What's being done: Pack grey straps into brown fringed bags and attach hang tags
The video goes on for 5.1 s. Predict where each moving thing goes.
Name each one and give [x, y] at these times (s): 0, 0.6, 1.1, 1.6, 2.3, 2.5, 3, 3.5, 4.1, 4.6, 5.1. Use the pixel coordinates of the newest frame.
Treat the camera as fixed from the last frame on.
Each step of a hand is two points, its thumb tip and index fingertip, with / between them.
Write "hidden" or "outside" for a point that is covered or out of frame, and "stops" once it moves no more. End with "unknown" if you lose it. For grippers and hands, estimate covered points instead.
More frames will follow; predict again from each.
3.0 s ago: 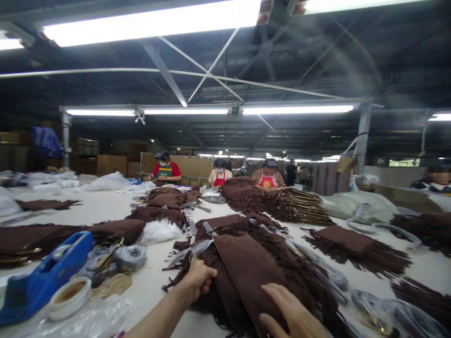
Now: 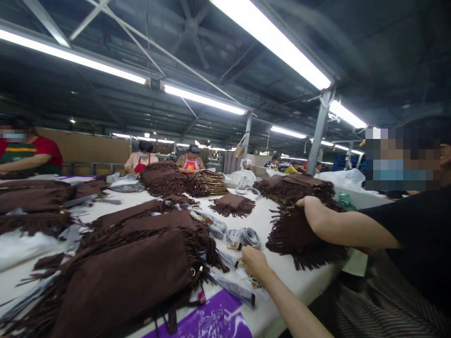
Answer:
kraft hang tag with white string: [254, 275] [253, 262] [209, 271] [196, 273] outside outside outside outside hidden hidden outside
right hand: [241, 257]/[243, 256] [237, 229]/[239, 237] [207, 236]/[214, 239] [194, 243]/[200, 246] [134, 278]/[147, 277] [127, 266]/[133, 276] outside outside outside outside outside

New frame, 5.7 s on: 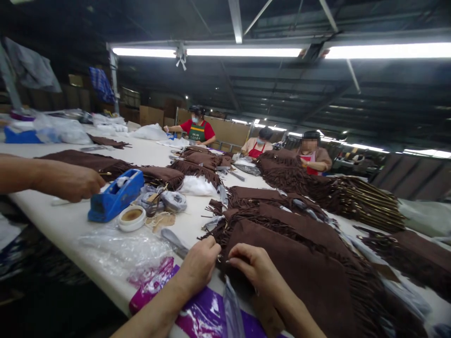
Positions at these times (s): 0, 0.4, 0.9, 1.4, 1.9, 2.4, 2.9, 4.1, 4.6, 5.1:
kraft hang tag with white string: [266, 313] [261, 305] [255, 292] [253, 290] [252, 292] [245, 285] [246, 282] [244, 282] [241, 282] [238, 283]
left hand: [212, 256]/[218, 259] [214, 251]/[219, 256] [214, 248]/[220, 248] [215, 246]/[223, 247] [220, 241]/[217, 252] [215, 242]/[214, 247] [211, 247]/[218, 250] [212, 244]/[218, 236] [216, 242]/[216, 236] [209, 246]/[215, 233]
right hand: [231, 259]/[230, 266] [227, 253]/[223, 259] [229, 252]/[225, 250] [226, 244]/[230, 244] [224, 244]/[229, 246] [224, 245]/[223, 251] [233, 247]/[230, 252] [227, 246]/[229, 253] [225, 245]/[227, 253] [223, 249]/[223, 253]

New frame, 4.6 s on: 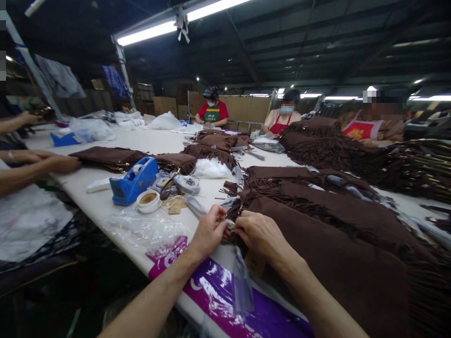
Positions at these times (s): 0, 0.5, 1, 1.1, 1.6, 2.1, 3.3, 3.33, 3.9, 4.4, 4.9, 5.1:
kraft hang tag with white string: [256, 264] [253, 264] [253, 265] [254, 265] [253, 264] [253, 264] [252, 265] [252, 264] [252, 264] [255, 259] [251, 253] [253, 250]
left hand: [227, 223]/[227, 217] [221, 227]/[226, 214] [226, 228]/[227, 214] [227, 232]/[229, 214] [225, 235]/[234, 214] [224, 234]/[234, 213] [216, 229]/[224, 227] [215, 229]/[223, 230] [223, 233]/[225, 236] [224, 220]/[222, 224] [232, 230]/[233, 230] [231, 224]/[229, 229]
right hand: [237, 227]/[240, 235] [235, 231]/[236, 235] [234, 237]/[231, 234] [235, 237]/[232, 234] [236, 237]/[232, 232] [238, 233]/[236, 238] [233, 233]/[231, 235] [234, 233]/[231, 235] [235, 235]/[233, 234] [230, 232]/[227, 230] [233, 222]/[234, 229] [236, 229]/[234, 227]

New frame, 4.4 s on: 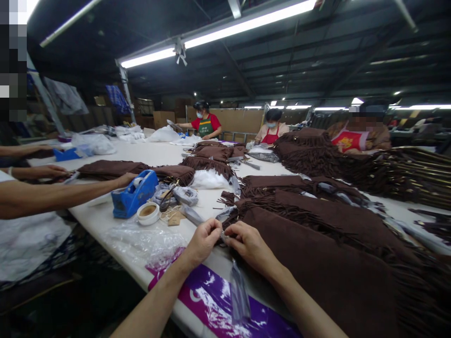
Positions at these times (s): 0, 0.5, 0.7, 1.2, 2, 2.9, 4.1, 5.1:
kraft hang tag with white string: [252, 268] [248, 262] [250, 259] [252, 268] [236, 242] [233, 222] stops
left hand: [221, 229]/[220, 234] [229, 239]/[231, 240] [228, 233]/[227, 239] [228, 230]/[224, 233] [232, 240]/[234, 246] [233, 237]/[228, 244] stops
right hand: [228, 241]/[225, 240] [231, 231]/[231, 238] [233, 238]/[231, 236] [243, 249]/[240, 253] [231, 232]/[237, 236] [231, 229]/[231, 235] stops

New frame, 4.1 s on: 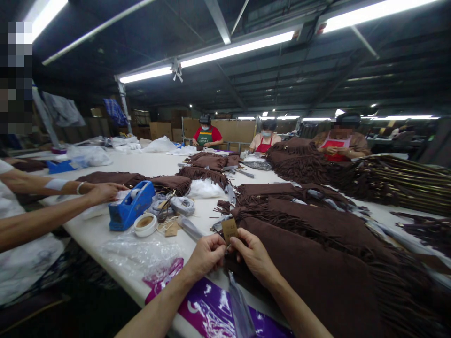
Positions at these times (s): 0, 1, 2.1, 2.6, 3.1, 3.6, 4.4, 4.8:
kraft hang tag with white string: [230, 231] [230, 231] [232, 232] [232, 231] [226, 237] [225, 239] [223, 241] [219, 243]
left hand: [227, 248]/[225, 252] [228, 248]/[223, 252] [231, 244]/[225, 250] [228, 241]/[224, 248] [216, 262]/[219, 263] [218, 266]/[217, 269] [220, 268]/[221, 268] [217, 276]/[220, 277]
right hand: [230, 238]/[229, 243] [230, 238]/[229, 243] [229, 238]/[226, 240] [232, 235]/[230, 242] [228, 240]/[229, 249] [226, 244]/[227, 252] [225, 245]/[227, 254] [224, 248]/[226, 257]

